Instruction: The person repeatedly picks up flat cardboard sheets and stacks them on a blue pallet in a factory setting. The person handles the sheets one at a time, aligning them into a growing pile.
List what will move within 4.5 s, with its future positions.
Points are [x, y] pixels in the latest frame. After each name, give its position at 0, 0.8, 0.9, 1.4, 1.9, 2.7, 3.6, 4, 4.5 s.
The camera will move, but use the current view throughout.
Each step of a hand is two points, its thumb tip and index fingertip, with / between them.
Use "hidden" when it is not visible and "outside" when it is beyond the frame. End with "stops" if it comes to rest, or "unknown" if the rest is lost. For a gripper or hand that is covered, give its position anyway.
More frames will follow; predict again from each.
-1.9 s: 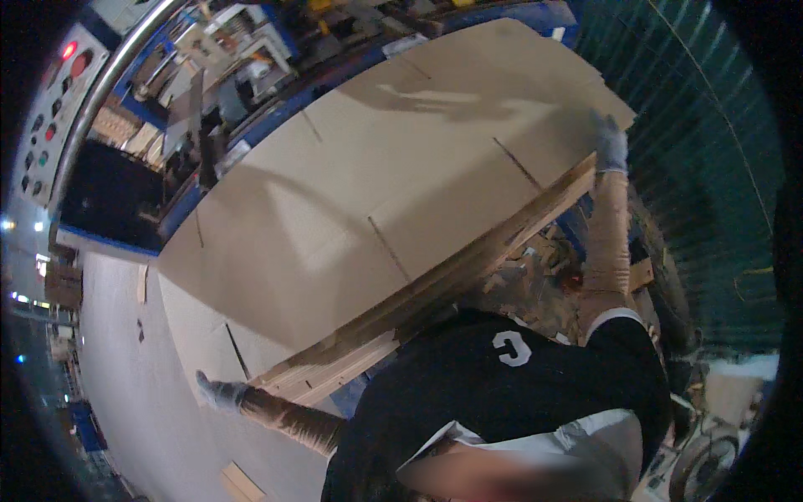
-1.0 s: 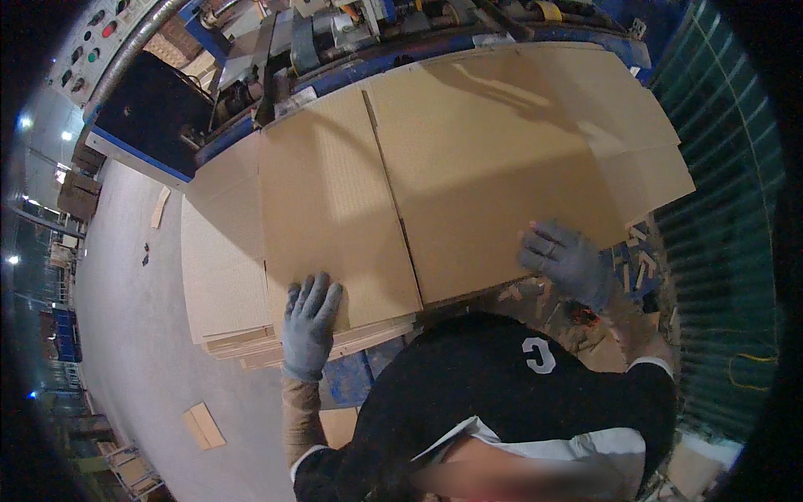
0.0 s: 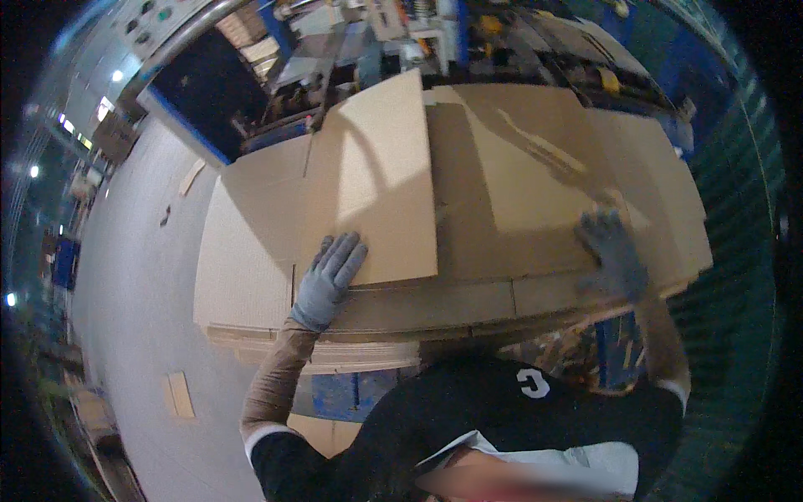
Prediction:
slotted brown cardboard sheet: [458, 186] [442, 72] hidden hidden hidden hidden hidden hidden hidden
slotted brown cardboard sheet: [452, 299] [393, 238] [414, 225] [461, 230] [464, 228] [471, 87] hidden hidden hidden
slotted brown cardboard sheet: hidden hidden hidden hidden [260, 239] [260, 239] [446, 230] [462, 255] [456, 226]
left hand: [349, 277]/[366, 243] [237, 279]/[224, 294] [230, 291]/[224, 298] [203, 285]/[197, 273] [364, 319]/[386, 296] [307, 199]/[269, 187] [204, 301]/[200, 286] [244, 310]/[235, 293] [364, 311]/[383, 285]
right hand: [580, 255]/[583, 218] [672, 231]/[685, 221] [673, 245]/[683, 239] [706, 234]/[708, 222] [557, 336]/[555, 309] [588, 186]/[601, 167] [701, 248]/[699, 240] [695, 266]/[697, 256] [548, 315]/[543, 290]

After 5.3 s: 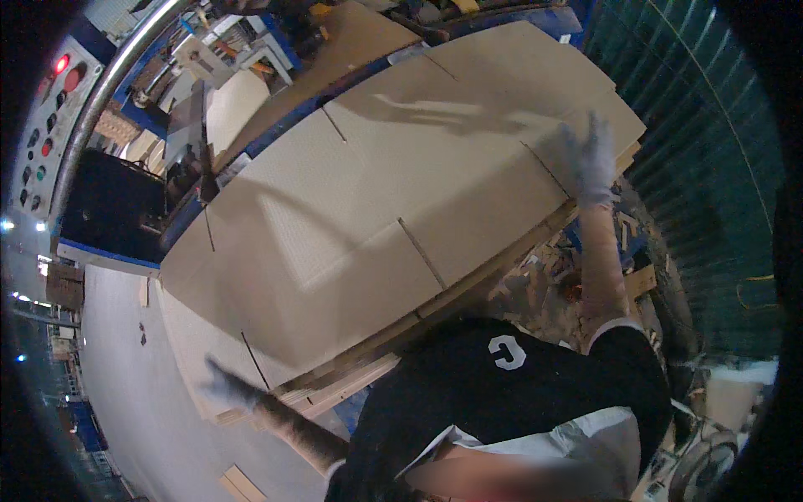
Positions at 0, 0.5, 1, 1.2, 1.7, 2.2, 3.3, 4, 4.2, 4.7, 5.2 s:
slotted brown cardboard sheet: [383, 201] [372, 225] [379, 230] [390, 238] [356, 186] [325, 92] hidden hidden hidden hidden hidden
slotted brown cardboard sheet: hidden hidden hidden [210, 323] [210, 323] [210, 323] [365, 249] [340, 147] [325, 113] hidden hidden
slotted brown cardboard sheet: hidden hidden hidden hidden hidden hidden [566, 124] [566, 124] [566, 124] [372, 233] [365, 241]
left hand: [215, 346]/[206, 359] [191, 424]/[190, 412] [224, 390]/[214, 381] [296, 376]/[281, 356] [307, 312]/[299, 277] [237, 249]/[202, 245] [250, 397]/[236, 385] [287, 252]/[270, 220] [269, 205]/[242, 182] [215, 380]/[216, 400] [170, 404]/[164, 392]
right hand: [553, 130]/[574, 113] [612, 123]/[624, 111] [646, 137]/[641, 123] [559, 265]/[555, 237] [486, 219]/[469, 186] [461, 124]/[468, 93] [572, 244]/[571, 220] [447, 189]/[431, 152] [415, 135]/[410, 104] [597, 150]/[603, 135] [635, 126]/[630, 117]

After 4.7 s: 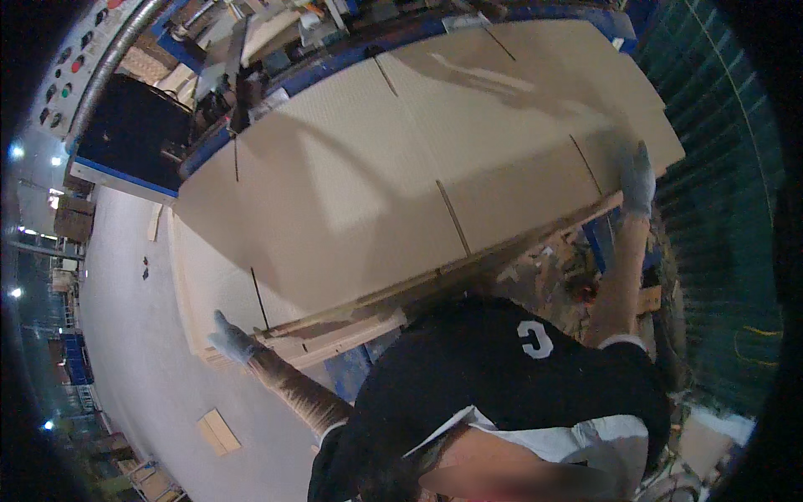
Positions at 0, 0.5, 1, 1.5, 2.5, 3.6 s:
slotted brown cardboard sheet: [401, 176] [395, 181] [412, 184] [387, 124] hidden hidden
slotted brown cardboard sheet: hidden hidden [216, 260] [216, 260] [403, 172] [385, 128]
left hand: [212, 311]/[209, 332] [161, 329]/[157, 317] [310, 313]/[301, 283] [324, 227]/[327, 192] [192, 337]/[187, 334] [343, 236]/[347, 203]
right hand: [630, 150]/[638, 138] [671, 135]/[667, 127] [565, 252]/[558, 234] [507, 184]/[494, 149] [647, 138]/[658, 131] [520, 169]/[508, 128]

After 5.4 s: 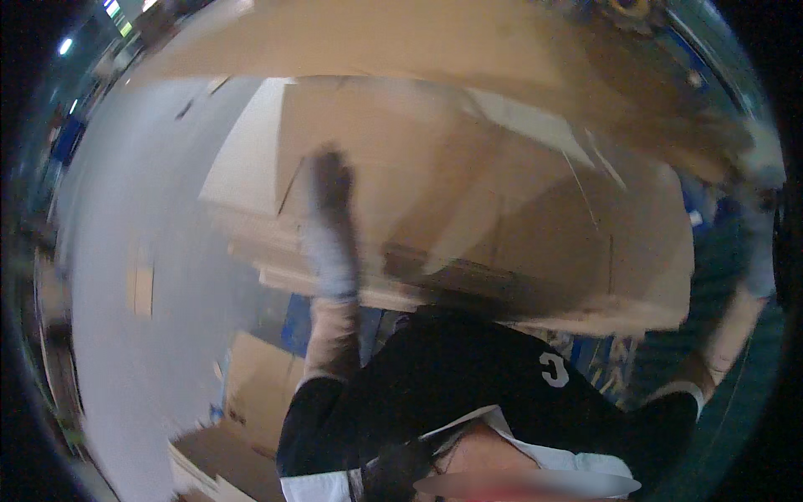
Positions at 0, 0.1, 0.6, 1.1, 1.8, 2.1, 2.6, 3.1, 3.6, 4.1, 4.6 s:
slotted brown cardboard sheet: [439, 50] [488, 160] [528, 216] [525, 212] [538, 141] [547, 90] hidden hidden hidden hidden hidden
slotted brown cardboard sheet: [458, 188] [458, 188] [458, 188] [458, 188] [458, 188] [458, 188] [548, 194] [545, 186] [541, 208] [554, 176] [572, 115]
left hand: [311, 227]/[316, 163] [209, 237]/[257, 169] [252, 178]/[258, 170] [368, 246]/[385, 215] [430, 172]/[451, 141] [451, 105]/[446, 69] [246, 177]/[220, 198] [198, 167]/[196, 164] [264, 220]/[259, 203] [400, 224]/[432, 202] [452, 124]/[470, 95]
right hand: [703, 221]/[714, 209] [659, 275]/[664, 267] [694, 335]/[696, 323] [601, 338]/[606, 316] [598, 246]/[609, 205] [592, 176]/[601, 156] [663, 293]/[671, 293] [682, 298]/[688, 299] [645, 337]/[657, 316] [581, 296]/[585, 265] [591, 197]/[600, 171]

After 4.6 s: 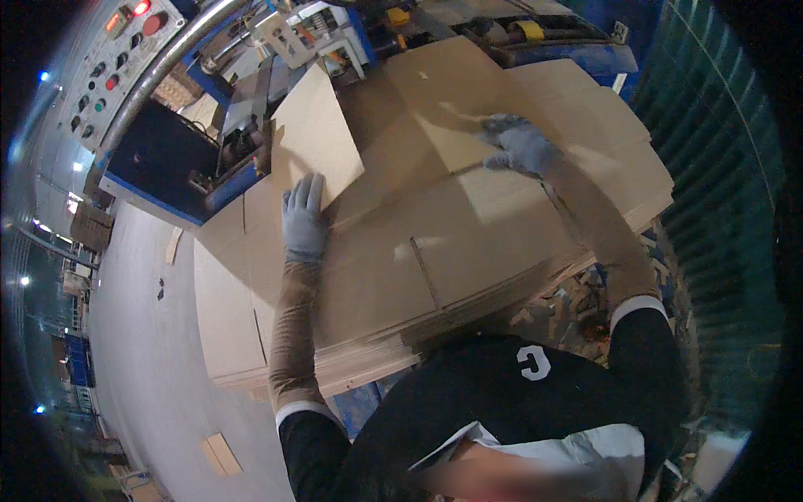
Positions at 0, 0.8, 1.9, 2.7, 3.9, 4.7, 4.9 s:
slotted brown cardboard sheet: [420, 232] [419, 221] [418, 205] [373, 80] hidden hidden hidden
slotted brown cardboard sheet: hidden hidden [240, 291] [240, 291] [439, 245] [396, 126] [390, 117]
left hand: [325, 205]/[317, 173] [203, 356]/[203, 360] [338, 314]/[345, 281] [262, 264]/[228, 273] [321, 360]/[312, 337] [320, 213]/[312, 181] [317, 188]/[293, 170]
right hand: [490, 166]/[483, 134] [603, 195]/[620, 177] [538, 255]/[525, 231] [567, 164]/[576, 143] [580, 299]/[572, 284] [496, 161]/[489, 132] [487, 138]/[489, 110]

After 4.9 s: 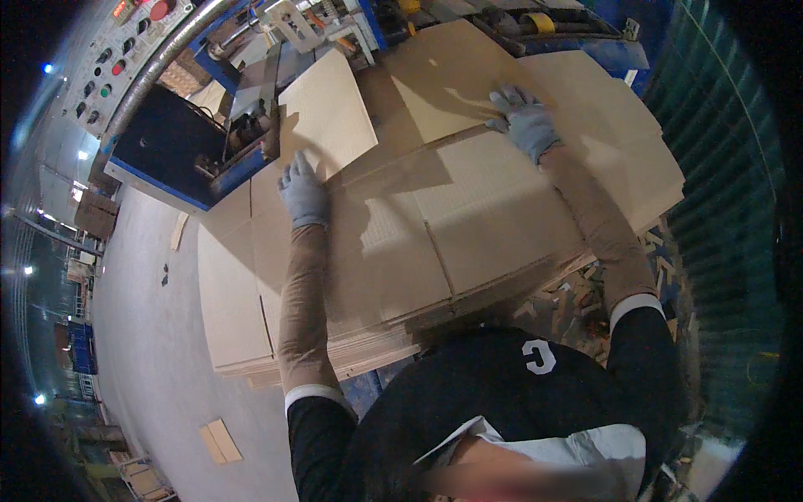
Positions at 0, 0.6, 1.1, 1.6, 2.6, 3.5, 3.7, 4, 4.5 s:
slotted brown cardboard sheet: [427, 213] [439, 208] [415, 206] [437, 218] [396, 58] hidden hidden hidden hidden
slotted brown cardboard sheet: hidden hidden hidden [245, 275] [245, 275] [416, 213] [421, 228] [434, 228] [421, 192]
left hand: [321, 170]/[297, 152] [219, 328]/[219, 345] [206, 336]/[205, 327] [351, 328]/[361, 296] [242, 268]/[220, 277] [199, 343]/[197, 334] [211, 345]/[204, 332] [326, 349]/[322, 321] [360, 295]/[367, 262]
right hand: [492, 123]/[495, 96] [617, 195]/[641, 185] [664, 161]/[669, 148] [567, 285]/[555, 264] [591, 168]/[604, 157] [673, 170]/[668, 161] [681, 172]/[681, 154] [550, 297]/[543, 274] [538, 253]/[533, 209]

